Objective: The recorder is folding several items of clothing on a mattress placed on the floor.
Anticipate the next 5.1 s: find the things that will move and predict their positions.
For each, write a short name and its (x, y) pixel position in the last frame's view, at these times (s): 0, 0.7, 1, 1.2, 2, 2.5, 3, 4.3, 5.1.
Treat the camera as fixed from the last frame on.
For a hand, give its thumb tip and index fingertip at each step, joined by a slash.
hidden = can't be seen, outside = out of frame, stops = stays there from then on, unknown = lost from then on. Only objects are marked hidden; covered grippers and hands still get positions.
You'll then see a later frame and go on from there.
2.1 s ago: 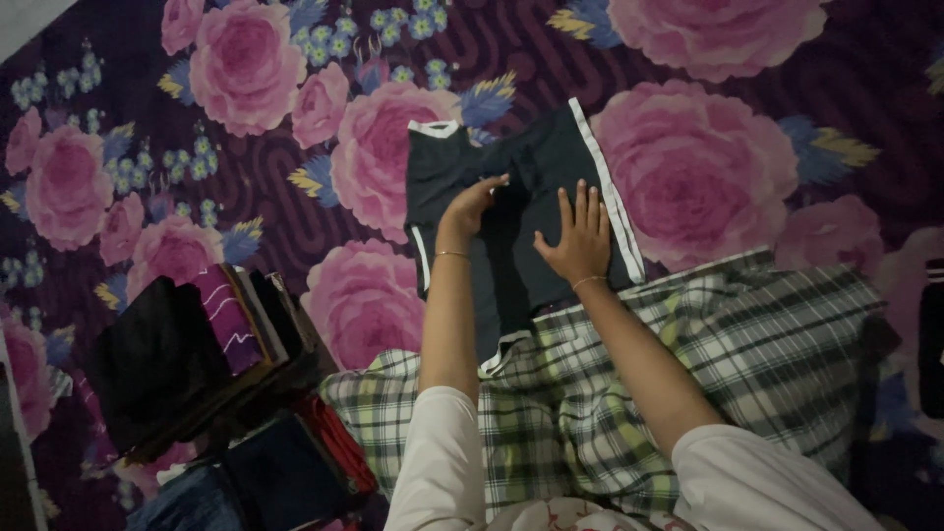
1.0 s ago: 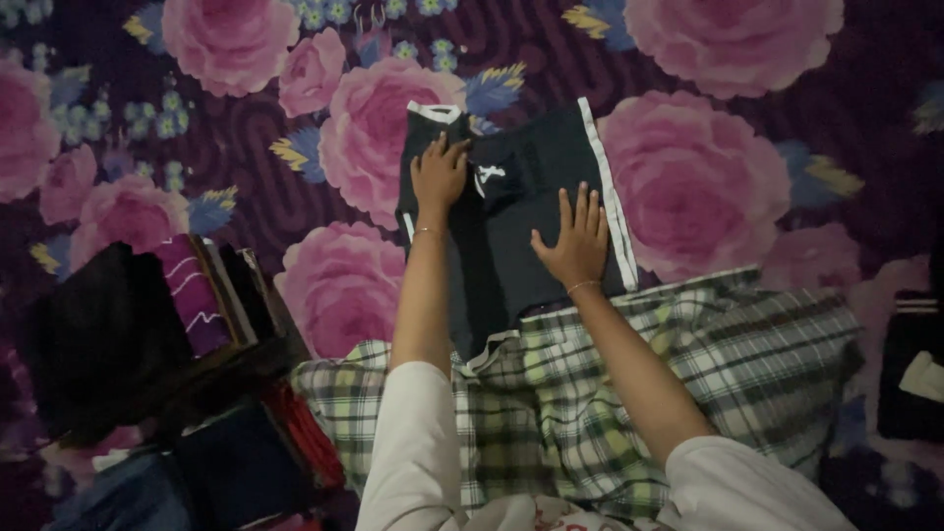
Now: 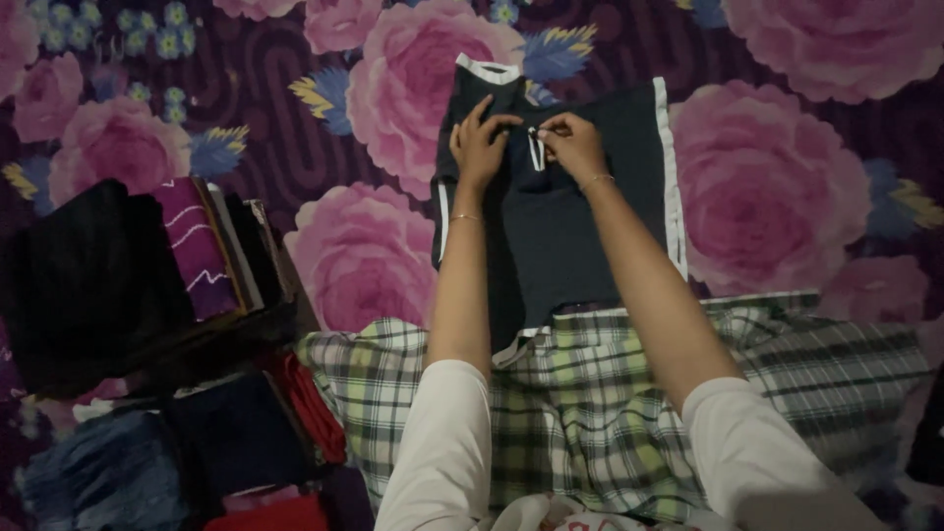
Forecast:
dark T-shirt with white trim: (555, 214) (554, 213) (554, 212) (553, 211) (548, 206) (544, 205) (545, 199) (543, 235) (540, 247)
left hand: (510, 132)/(516, 120) (519, 131)/(519, 126) (524, 134)/(519, 127) (524, 130)/(519, 125) (526, 129)/(514, 126) (524, 128)/(514, 125) (520, 123)/(511, 120) (469, 316)/(481, 292) (459, 325)/(467, 292)
right hand: (539, 131)/(540, 128) (527, 138)/(532, 133) (528, 138)/(531, 132) (531, 147)/(529, 138) (525, 158)/(531, 157) (530, 187)/(533, 186) (533, 213)/(523, 187) (645, 311)/(629, 287) (642, 316)/(636, 298)

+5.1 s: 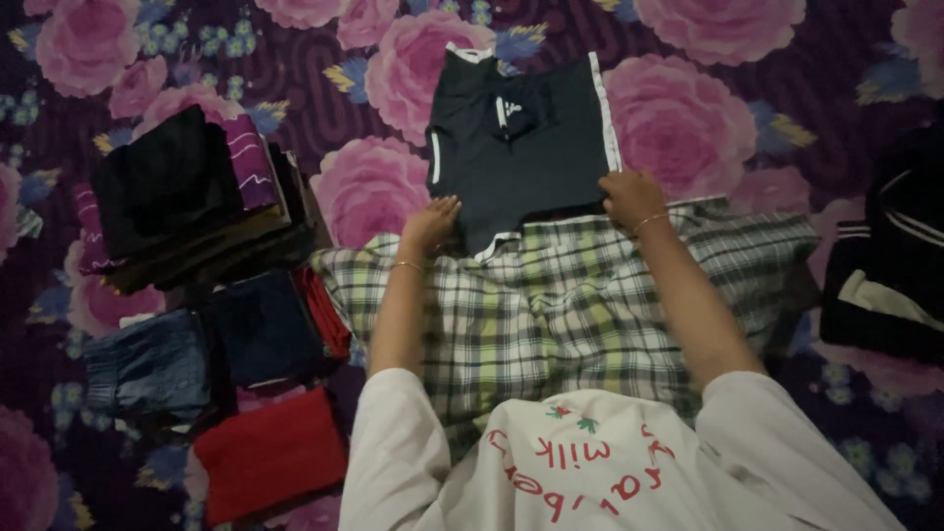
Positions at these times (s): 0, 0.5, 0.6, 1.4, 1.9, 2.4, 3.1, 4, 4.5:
dark T-shirt with white trim: (522, 152) (530, 143) (530, 137) (541, 115) (545, 105) (543, 110) (538, 145) (529, 167) (539, 163)
left hand: (454, 229)/(461, 198) (444, 214)/(457, 196) (445, 199)/(456, 183) (453, 133)/(448, 130) (495, 146)/(486, 112) (472, 123)/(457, 96) (455, 98)/(449, 101) (457, 177)/(449, 170) (474, 166)/(456, 166)
right hand: (608, 201)/(602, 184) (628, 192)/(625, 180) (627, 178)/(627, 166) (617, 130)/(633, 104) (594, 130)/(603, 89) (588, 128)/(596, 93) (592, 91)/(583, 76) (608, 157)/(601, 146) (606, 170)/(603, 154)

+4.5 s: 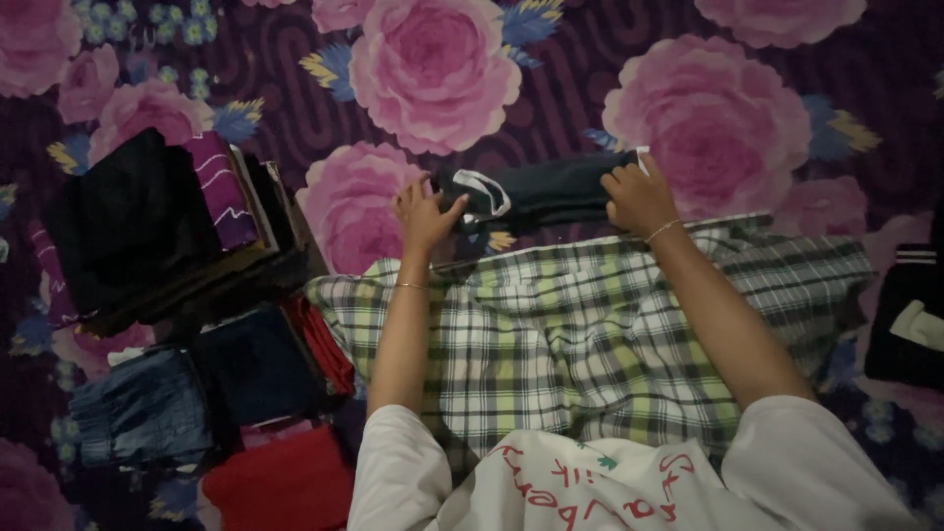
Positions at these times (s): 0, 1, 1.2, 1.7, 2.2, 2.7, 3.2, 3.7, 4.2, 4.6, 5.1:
dark T-shirt with white trim: (538, 195) (545, 173) (545, 175) (548, 173) (545, 177) (546, 189) (545, 191) (543, 186) (549, 175) (550, 177) (552, 169)
left hand: (467, 200)/(448, 197) (436, 117)/(417, 102) (455, 132)/(440, 114) (503, 166)/(503, 153) (520, 154)/(533, 111) (516, 161)/(516, 152) (518, 193)/(520, 167) (521, 202)/(517, 157) (493, 165)/(480, 145) (455, 158)/(448, 147) (499, 172)/(490, 141)
right hand: (612, 202)/(608, 185) (614, 124)/(621, 97) (602, 138)/(607, 117) (570, 164)/(565, 152) (554, 162)/(550, 119) (553, 160)/(552, 157) (562, 179)/(556, 173) (612, 171)/(609, 151) (612, 163)/(621, 138) (634, 132)/(647, 129) (605, 142)/(615, 104)

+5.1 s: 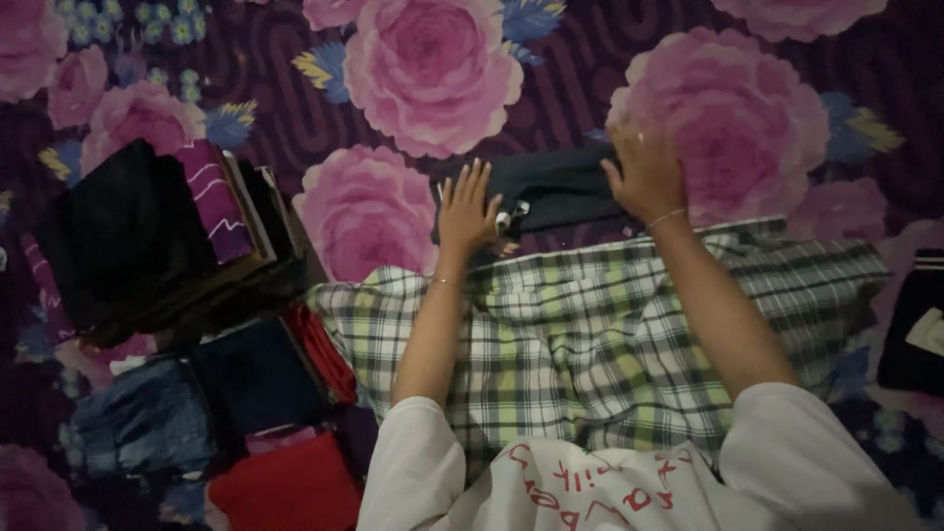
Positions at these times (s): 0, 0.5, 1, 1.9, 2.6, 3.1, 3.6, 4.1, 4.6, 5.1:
dark T-shirt with white trim: (549, 189) (546, 185) (548, 185) (542, 187) (492, 204) (495, 203) (545, 194) (549, 198) stops
left hand: (493, 192)/(483, 159) (456, 223)/(477, 210) (472, 186)/(465, 172) (523, 198)/(513, 159) (481, 179)/(499, 168) (501, 185)/(503, 187) (478, 187)/(451, 180) (489, 198)/(435, 183) (481, 203)/(494, 190) (461, 192)/(426, 202)
right hand: (605, 161)/(615, 120) (530, 216)/(501, 207) (502, 163)/(512, 156) (594, 161)/(650, 137) (513, 183)/(539, 164) (517, 201)/(523, 181) (649, 174)/(618, 152) (543, 184)/(547, 150) (528, 195)/(527, 165) (495, 184)/(503, 152)

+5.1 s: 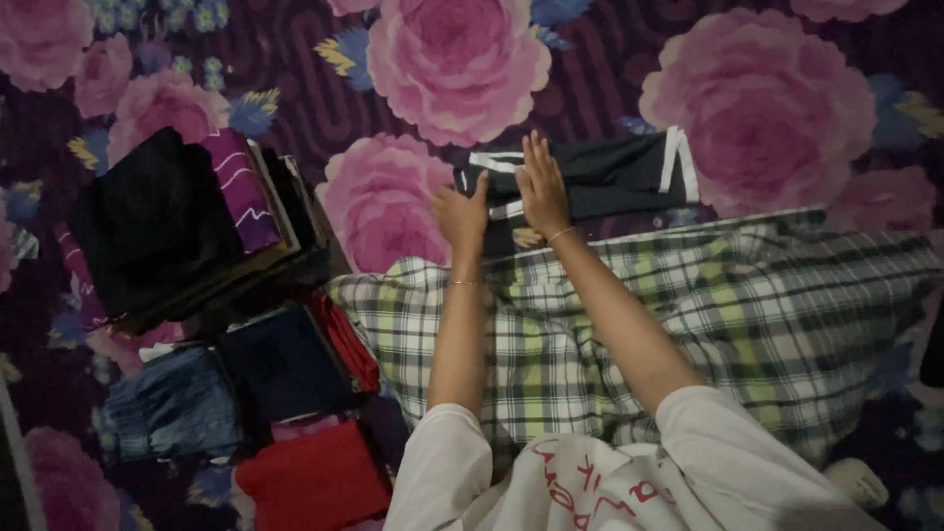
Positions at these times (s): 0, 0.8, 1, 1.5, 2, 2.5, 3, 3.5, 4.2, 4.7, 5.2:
dark T-shirt with white trim: (578, 180) (568, 181) (565, 179) (568, 179) (574, 181) (586, 180) (618, 178) (600, 181) (591, 179) (588, 192) (578, 191)
left hand: (482, 177)/(445, 187) (490, 186)/(451, 187) (490, 185)/(450, 186) (492, 185)/(453, 185) (493, 186)/(455, 185) (502, 181)/(489, 180) (614, 177)/(592, 166) (558, 180)/(556, 153) (594, 181)/(580, 142) (606, 211)/(579, 154) (545, 170)/(519, 172)
right hand: (518, 168)/(527, 135) (645, 163)/(643, 159) (649, 182)/(643, 166) (649, 155)/(657, 119) (619, 150)/(637, 118) (541, 161)/(536, 132) (608, 171)/(585, 154) (614, 152)/(584, 117) (654, 134)/(626, 140) (585, 147)/(591, 128) (589, 162)/(645, 148)

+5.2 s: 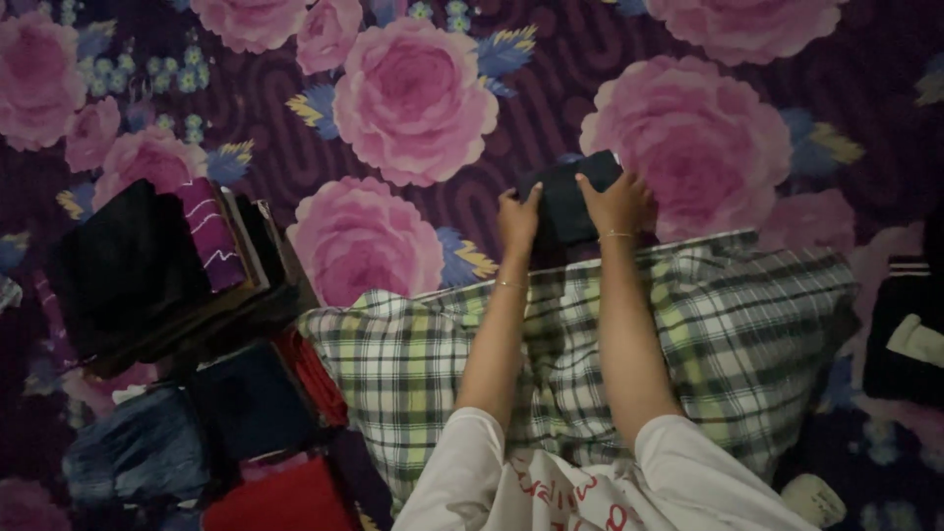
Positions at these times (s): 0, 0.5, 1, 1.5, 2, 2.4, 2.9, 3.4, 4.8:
dark T-shirt with white trim: (569, 202) (541, 218) (341, 336) (326, 449) (323, 431) (297, 437) (294, 451) (312, 442) (316, 468)
left hand: (535, 182)/(511, 185) (508, 214)/(515, 205) (309, 363)/(327, 341) (292, 445)/(283, 435) (285, 427)/(250, 436) (290, 459)/(289, 454) (323, 473)/(326, 462) (315, 472)/(303, 458) (341, 464)/(300, 476)
right hand: (578, 174)/(633, 158) (551, 181)/(556, 166) (323, 301)/(321, 286) (337, 419)/(344, 402) (336, 420)/(350, 398) (286, 411)/(279, 381) (285, 437)/(269, 408) (307, 425)/(325, 397) (342, 443)/(310, 418)

